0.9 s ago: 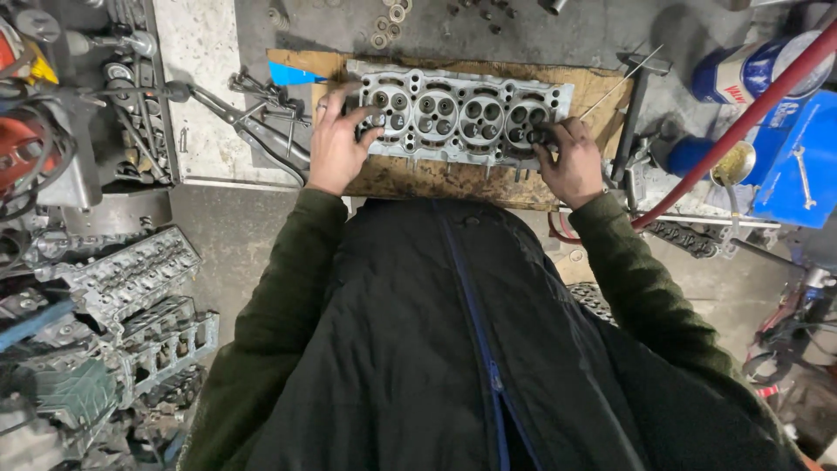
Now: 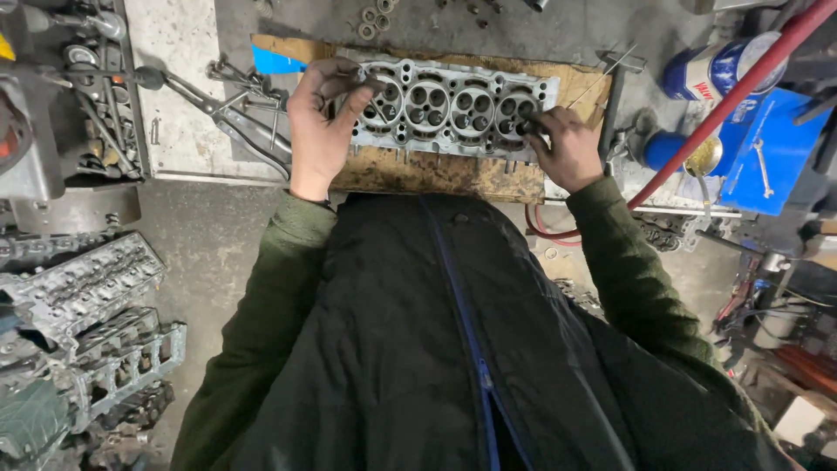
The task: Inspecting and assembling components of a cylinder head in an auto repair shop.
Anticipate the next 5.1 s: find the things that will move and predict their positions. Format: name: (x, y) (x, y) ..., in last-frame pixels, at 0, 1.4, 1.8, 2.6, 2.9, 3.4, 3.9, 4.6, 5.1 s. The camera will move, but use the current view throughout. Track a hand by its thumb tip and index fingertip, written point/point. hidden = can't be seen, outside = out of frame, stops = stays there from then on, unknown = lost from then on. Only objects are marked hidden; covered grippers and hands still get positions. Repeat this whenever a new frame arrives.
bunch of dark engine valves: (370, 88) (367, 154) (365, 150) (374, 130) (370, 118) (371, 145) (377, 160) (404, 156) (374, 153)
bunch of dark engine valves: (528, 127) (506, 136) (515, 136) (507, 140) (486, 138) (460, 127) (447, 129) (441, 128) (439, 121)
left hand: (371, 91)/(351, 67) (361, 166)/(362, 151) (341, 163)/(356, 136) (384, 143)/(361, 126) (394, 129)/(365, 103) (398, 151)/(390, 139) (405, 163)/(398, 139) (428, 160)/(411, 128) (401, 157)/(394, 144)
right hand: (530, 139)/(534, 115) (506, 145)/(519, 123) (510, 145)/(538, 137) (502, 162)/(508, 127) (485, 152)/(485, 124) (444, 145)/(435, 104) (443, 153)/(444, 116) (425, 148)/(420, 114) (431, 146)/(438, 115)

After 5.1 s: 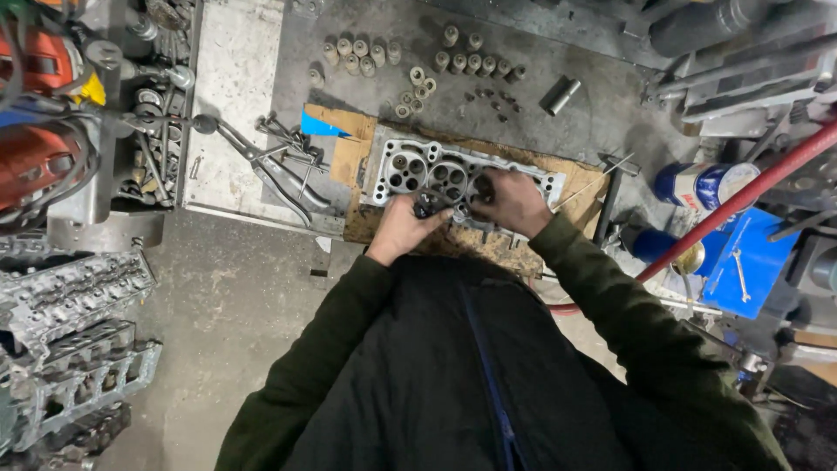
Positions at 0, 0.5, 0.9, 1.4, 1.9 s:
bunch of dark engine valves: (426, 205) (387, 201) (362, 196) (353, 196) (351, 200)
bunch of dark engine valves: (484, 188) (430, 186) (437, 188) (429, 179) (393, 182)
left hand: (452, 212)/(444, 201) (415, 211)/(404, 204) (384, 203)/(373, 187) (375, 206)/(355, 176) (376, 205)/(370, 189)
right hand: (474, 208)/(484, 183) (430, 196)/(428, 171) (419, 200)/(422, 176) (423, 197)/(431, 163) (383, 197)/(395, 170)

